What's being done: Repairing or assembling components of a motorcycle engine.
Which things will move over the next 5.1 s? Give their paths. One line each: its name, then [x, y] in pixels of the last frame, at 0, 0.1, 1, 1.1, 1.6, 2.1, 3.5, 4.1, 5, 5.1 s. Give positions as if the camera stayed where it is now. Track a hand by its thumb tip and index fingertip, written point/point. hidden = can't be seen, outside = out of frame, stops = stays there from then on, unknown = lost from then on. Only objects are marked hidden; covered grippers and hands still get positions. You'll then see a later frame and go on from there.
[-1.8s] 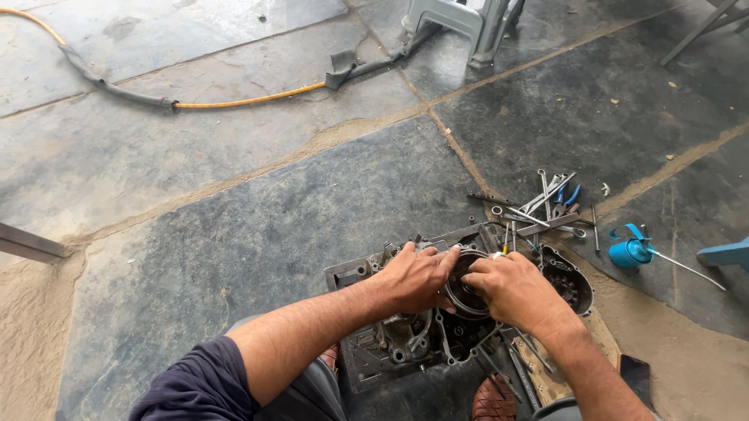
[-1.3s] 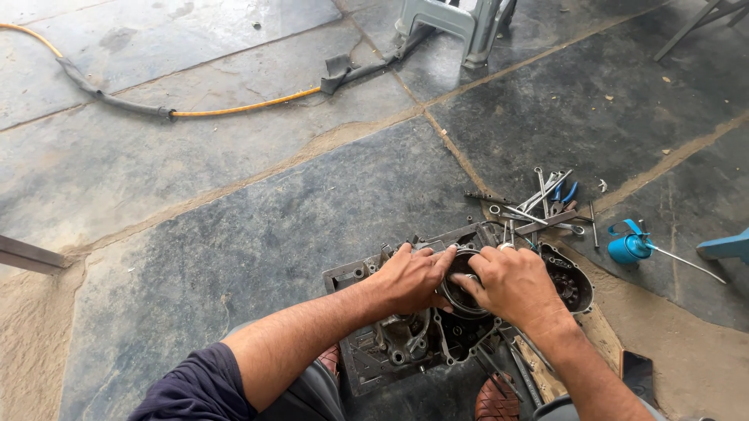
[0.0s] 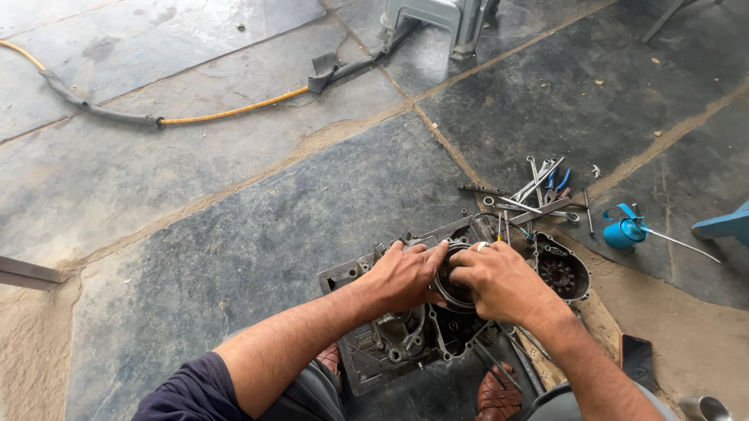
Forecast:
right hand: [469, 288]/[454, 274] [458, 290]/[455, 264] [478, 282]/[457, 275] [476, 281]/[458, 275] [468, 285]/[469, 272] [463, 283]/[475, 275] [462, 284]/[468, 273] [466, 283]/[467, 271] [451, 280]/[470, 268] [453, 285]/[468, 269]

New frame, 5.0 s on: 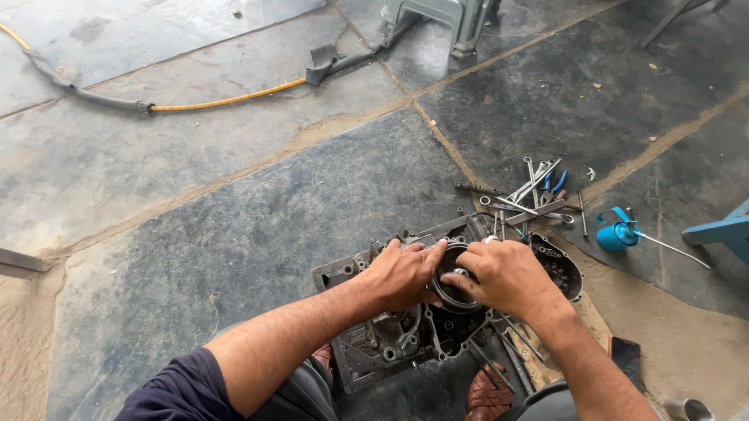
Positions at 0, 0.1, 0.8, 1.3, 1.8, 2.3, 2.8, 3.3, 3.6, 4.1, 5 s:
left hand: [435, 309]/[439, 239] [435, 309]/[439, 239] [434, 310]/[438, 240] [434, 308]/[438, 239] [435, 307]/[439, 237] [448, 305]/[448, 240] [447, 286]/[453, 265] [460, 289]/[460, 268] [453, 293]/[456, 269] [455, 290]/[458, 272] [452, 283]/[456, 262]
right hand: [448, 280]/[467, 268] [450, 285]/[465, 269] [455, 281]/[469, 279] [449, 286]/[452, 277] [457, 289]/[453, 274] [495, 249]/[496, 228] [584, 219]/[663, 195] [498, 249]/[485, 225] [557, 239]/[492, 229] [510, 224]/[542, 185] [710, 209]/[710, 211]

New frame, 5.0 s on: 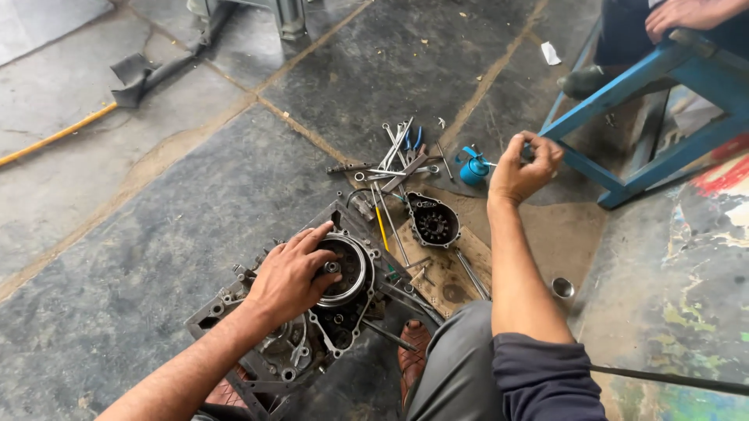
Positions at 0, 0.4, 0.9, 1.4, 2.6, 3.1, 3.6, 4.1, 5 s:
left hand: [337, 281]/[336, 258] [338, 283]/[335, 259] [337, 286]/[331, 256] [341, 318]/[321, 234] [339, 321]/[318, 235] stops
right hand: [521, 138]/[521, 140] [546, 126]/[531, 119] [350, 248]/[353, 225] [336, 276]/[363, 265] [338, 286]/[341, 266] [332, 282]/[346, 267] [347, 277]/[346, 267] [352, 277]/[335, 280] [350, 284]/[343, 277]

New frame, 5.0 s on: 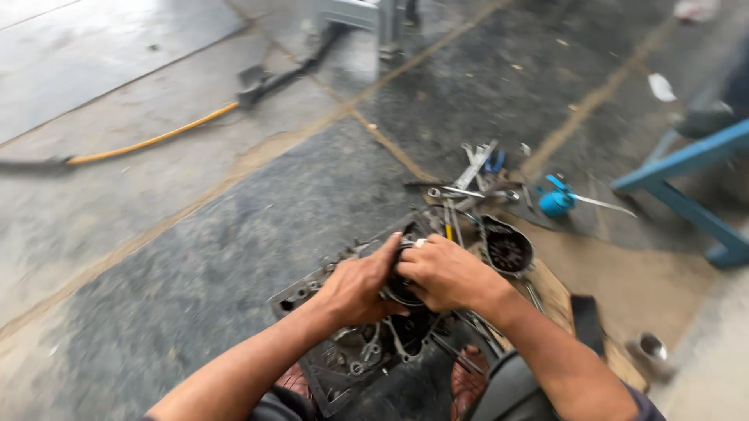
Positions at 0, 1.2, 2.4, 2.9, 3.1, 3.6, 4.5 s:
left hand: [402, 320]/[397, 231] [411, 263]/[370, 172] [364, 209]/[311, 146] [362, 207]/[300, 150] [355, 194]/[300, 158] [345, 198]/[341, 195] [397, 255]/[367, 218]
right hand: [420, 288]/[415, 281] [460, 190]/[506, 137] [502, 159]/[563, 120] [498, 159]/[562, 122] [538, 151]/[540, 143] [593, 150]/[549, 188] [457, 259]/[464, 214]

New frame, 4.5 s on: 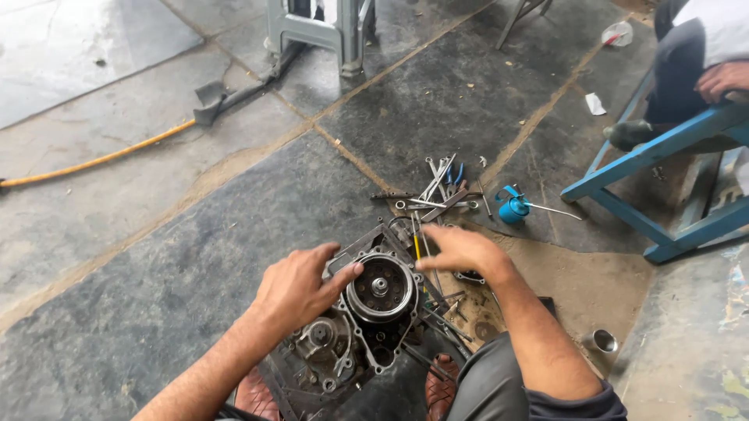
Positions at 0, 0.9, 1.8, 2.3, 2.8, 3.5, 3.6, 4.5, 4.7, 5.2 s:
left hand: [361, 269]/[330, 233] [342, 252]/[346, 252] [344, 244]/[355, 249] [368, 314]/[344, 248] [359, 334]/[338, 255] [365, 332]/[345, 248] [364, 332]/[343, 247] [361, 333]/[339, 250] stops
right hand: [421, 269]/[426, 225] [525, 165]/[490, 202] [439, 206]/[424, 220] [384, 275]/[388, 253] [372, 301]/[362, 296] [375, 306]/[387, 283] [375, 302]/[383, 284] [366, 299]/[383, 285] [367, 302]/[371, 285] [365, 294]/[377, 285]

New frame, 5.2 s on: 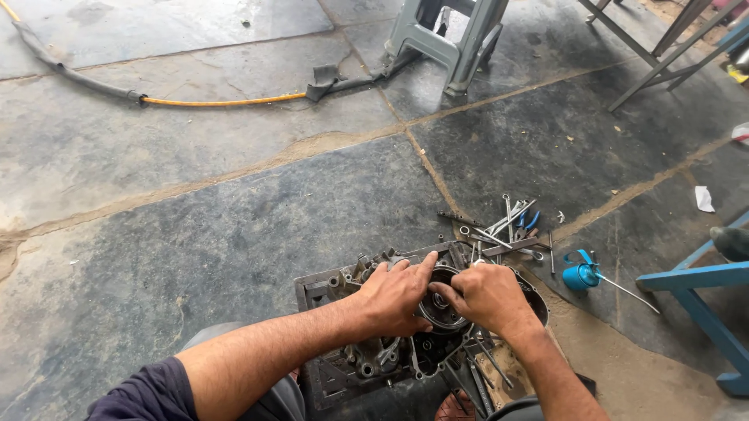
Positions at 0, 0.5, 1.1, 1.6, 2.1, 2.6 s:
left hand: [425, 332]/[428, 249] [424, 333]/[431, 252] [418, 336]/[433, 258] [414, 330]/[439, 253] [413, 331]/[436, 265] [417, 325]/[419, 290]
right hand: [439, 297]/[452, 293] [430, 301]/[443, 291] [446, 312]/[440, 296] [447, 306]/[438, 289] [482, 247]/[504, 224] [455, 286]/[465, 267]

